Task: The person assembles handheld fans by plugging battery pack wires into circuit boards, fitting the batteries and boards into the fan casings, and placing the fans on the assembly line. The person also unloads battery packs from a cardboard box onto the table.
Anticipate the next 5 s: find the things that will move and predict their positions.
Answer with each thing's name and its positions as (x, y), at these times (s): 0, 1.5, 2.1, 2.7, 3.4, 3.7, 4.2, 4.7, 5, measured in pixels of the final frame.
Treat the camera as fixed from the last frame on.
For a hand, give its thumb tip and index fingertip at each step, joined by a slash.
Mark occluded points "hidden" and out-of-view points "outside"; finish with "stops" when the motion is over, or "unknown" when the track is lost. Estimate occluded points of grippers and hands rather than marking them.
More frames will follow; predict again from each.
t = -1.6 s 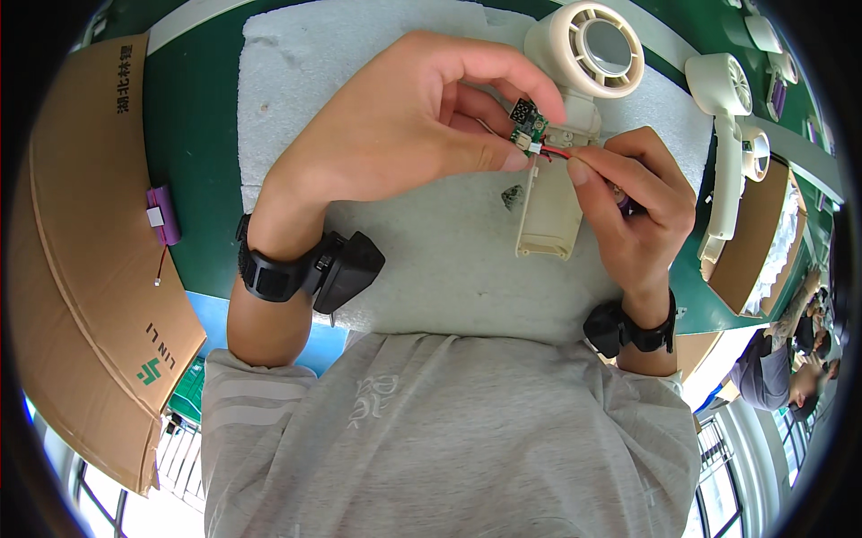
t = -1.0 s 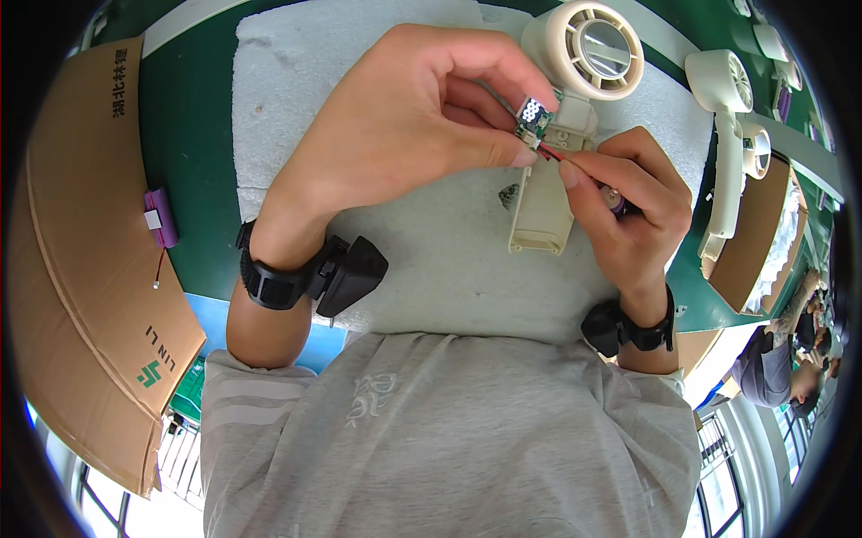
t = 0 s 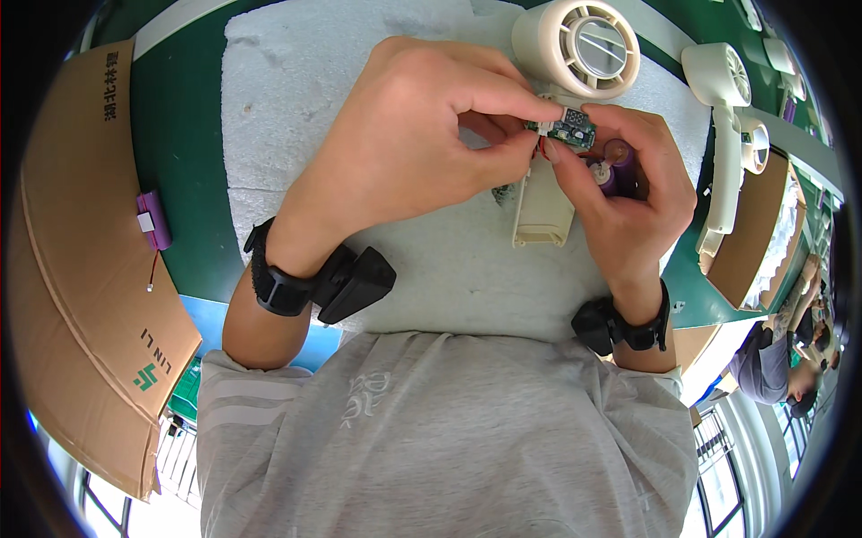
white handheld fan casing: (560, 108) (569, 118) (568, 115) (570, 119) (546, 98) (544, 94) (534, 95) (532, 87) (535, 87)
purple battery pack: (616, 169) (639, 171) (637, 176) (631, 167) (617, 164) (590, 159) (585, 152) stops
small green circuit board: (563, 129) (575, 130) (566, 132) (557, 140) (539, 115) (532, 116) (531, 108) (528, 98) (529, 98)
left hand: (509, 134)/(554, 111) (532, 164)/(567, 115) (525, 153)/(560, 114) (510, 127)/(568, 123) (503, 132)/(557, 113) (503, 127)/(549, 109) (498, 122)/(544, 107) (496, 113)/(543, 93) (505, 115)/(544, 92)
right hand: (551, 147)/(587, 105) (576, 146)/(592, 122) (579, 146)/(590, 113) (570, 145)/(592, 119) (606, 181)/(617, 119) (619, 169)/(626, 155) (603, 180)/(608, 169) (607, 172)/(613, 163) (610, 168)/(619, 152)

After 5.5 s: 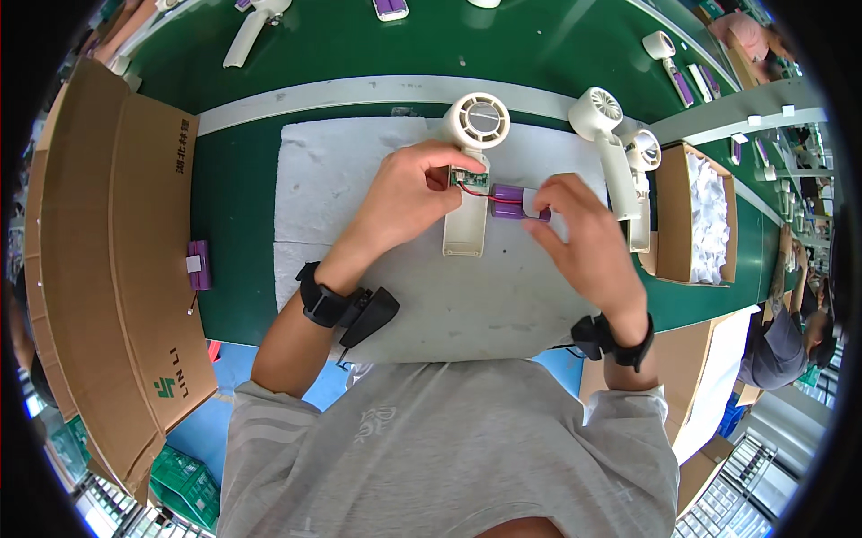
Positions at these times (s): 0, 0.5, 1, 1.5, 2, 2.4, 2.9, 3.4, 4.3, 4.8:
purple battery pack: (519, 203) (518, 207) (519, 206) (515, 260) (496, 262) (480, 245) (477, 237) (475, 227) (476, 224) (470, 216)
left hand: (456, 194)/(482, 171) (453, 196)/(481, 173) (456, 193)/(481, 171) (453, 202)/(480, 172) (462, 198)/(479, 172) (453, 201)/(471, 174) (457, 195)/(474, 173) (455, 186)/(467, 170) (463, 217)/(481, 168) (461, 211)/(480, 166)
right hand: (546, 217)/(552, 207) (552, 211)/(555, 200) (535, 221)/(527, 178) (530, 285)/(485, 203) (505, 293)/(475, 217) (491, 276)/(474, 215) (483, 274)/(476, 228) (478, 263)/(477, 224) (472, 256)/(485, 218) (467, 254)/(475, 192)

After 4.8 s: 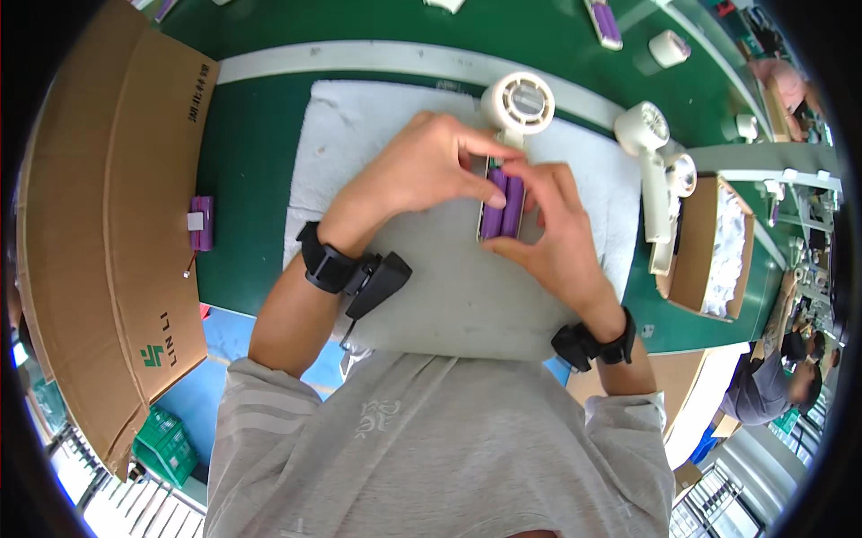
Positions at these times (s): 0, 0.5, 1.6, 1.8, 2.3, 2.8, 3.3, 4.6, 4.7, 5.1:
white handheld fan casing: (509, 151) (515, 151) (615, 21) stops
purple battery pack: (502, 204) (507, 201) (616, 40) stops
white handheld fan with battery: hidden outside outside (493, 56) (516, 170) (518, 161) (515, 157) (505, 158) stops
small green circuit board: hidden hidden outside (532, 29) (508, 144) (501, 164) (500, 164) (515, 163) (518, 160) (525, 161)
left hand: (496, 199)/(524, 156) (499, 194)/(525, 153) (509, 96)/(480, 123) (503, 97)/(488, 92) (511, 172)/(507, 133) (493, 179)/(507, 161) (484, 170)/(505, 160) (498, 179)/(533, 160) (505, 180)/(529, 159) (523, 181)/(533, 161)
right hand: (495, 244)/(516, 182) (495, 243)/(507, 177) (532, 18)/(561, 4) (556, 92)/(558, 59) (520, 245)/(510, 212) (514, 184)/(519, 165) (520, 184)/(523, 172) (523, 178)/(523, 162) (525, 177)/(530, 167) (530, 182)/(538, 172)

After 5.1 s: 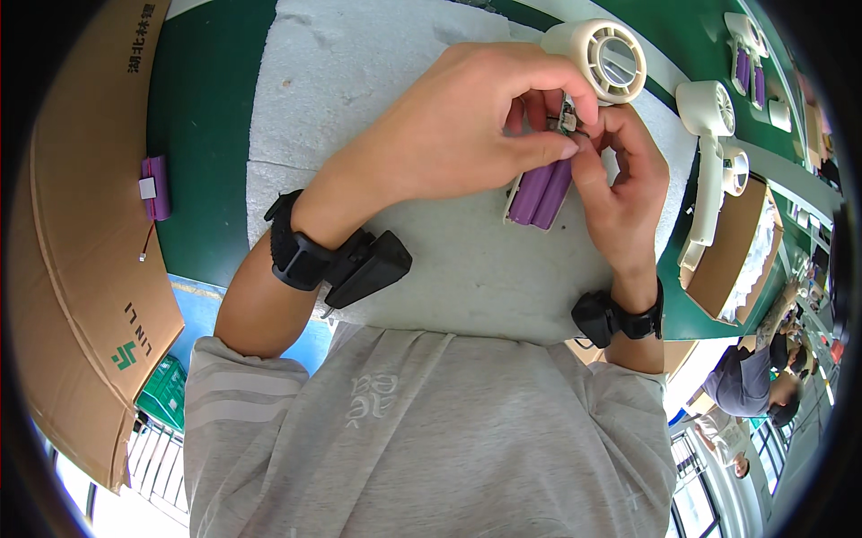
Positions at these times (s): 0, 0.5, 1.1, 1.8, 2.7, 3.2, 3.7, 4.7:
small green circuit board: (568, 114) (564, 119) (553, 128) (570, 137) (584, 125) (585, 128) (583, 136) (571, 126)
left hand: (564, 143)/(583, 119) (553, 132)/(583, 123) (544, 140)/(568, 133) (521, 135)/(597, 130) (530, 126)/(535, 114) (524, 119)/(539, 111) (532, 124)/(560, 98) (531, 122)/(567, 106)
right hand: (569, 139)/(581, 130) (568, 143)/(580, 125) (559, 161)/(568, 149) (566, 158)/(582, 133) (581, 141)/(594, 119) (586, 144)/(585, 111) (590, 155)/(581, 122) (575, 144)/(591, 112)

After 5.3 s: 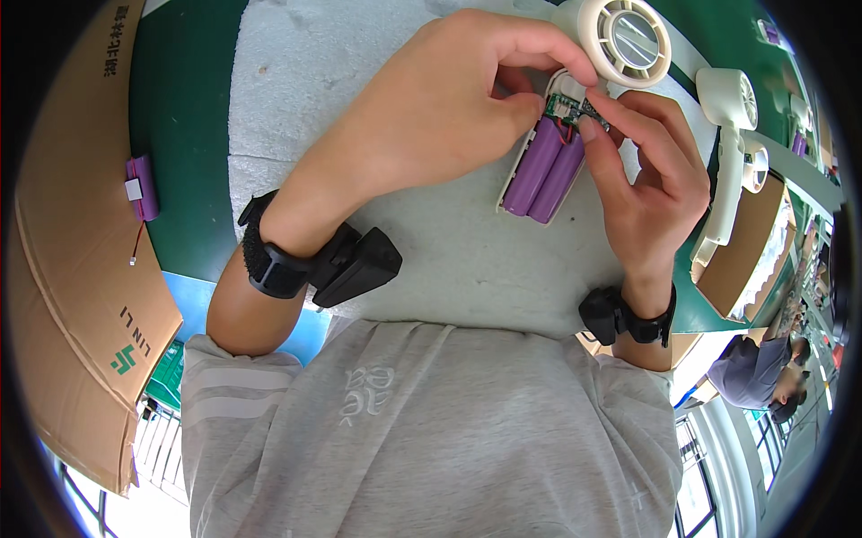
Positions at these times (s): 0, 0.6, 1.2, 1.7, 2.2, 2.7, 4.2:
white handheld fan with battery: (574, 108) (559, 108) (580, 115) (583, 120) (578, 123) (582, 134) (580, 121)
small green circuit board: (575, 110) (573, 109) (580, 123) (582, 136) (576, 134) (576, 150) (568, 134)
left hand: (542, 91)/(614, 97) (553, 109)/(598, 85) (567, 103)/(615, 98) (563, 120)/(609, 129) (551, 145)/(606, 149) (554, 151)/(607, 123) (540, 131)/(607, 160)
right hand: (586, 131)/(593, 93) (587, 126)/(591, 90) (597, 134)/(602, 111) (591, 152)/(593, 94) (583, 157)/(584, 96) (598, 165)/(600, 110) (578, 149)/(584, 90)

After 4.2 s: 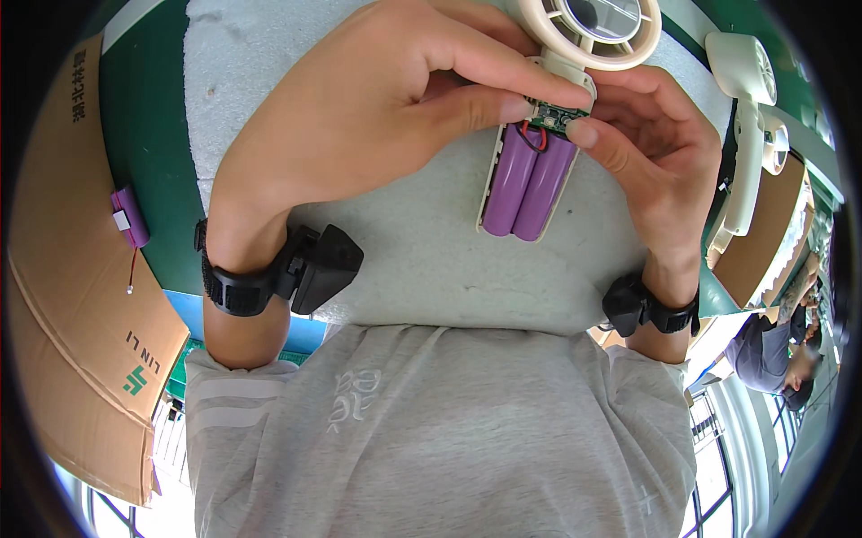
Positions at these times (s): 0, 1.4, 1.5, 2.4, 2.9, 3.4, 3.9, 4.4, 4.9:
white handheld fan with battery: (558, 108) (565, 106) (568, 119) outside hidden hidden hidden hidden hidden
white handheld fan casing: hidden hidden hidden hidden hidden hidden hidden (299, 349) (406, 293)
small green circuit board: (555, 117) (544, 126) (535, 120) (550, 83) hidden hidden hidden hidden hidden
left hand: (520, 116)/(600, 150) (500, 105)/(580, 95) (492, 110)/(571, 97) (512, 90)/(579, 75) outside outside outside (603, 89)/(570, 40) (591, 89)/(589, 53)
right hand: (570, 132)/(574, 61) (541, 154)/(570, 125) (535, 153)/(562, 132) (510, 210)/(534, 132) unknown

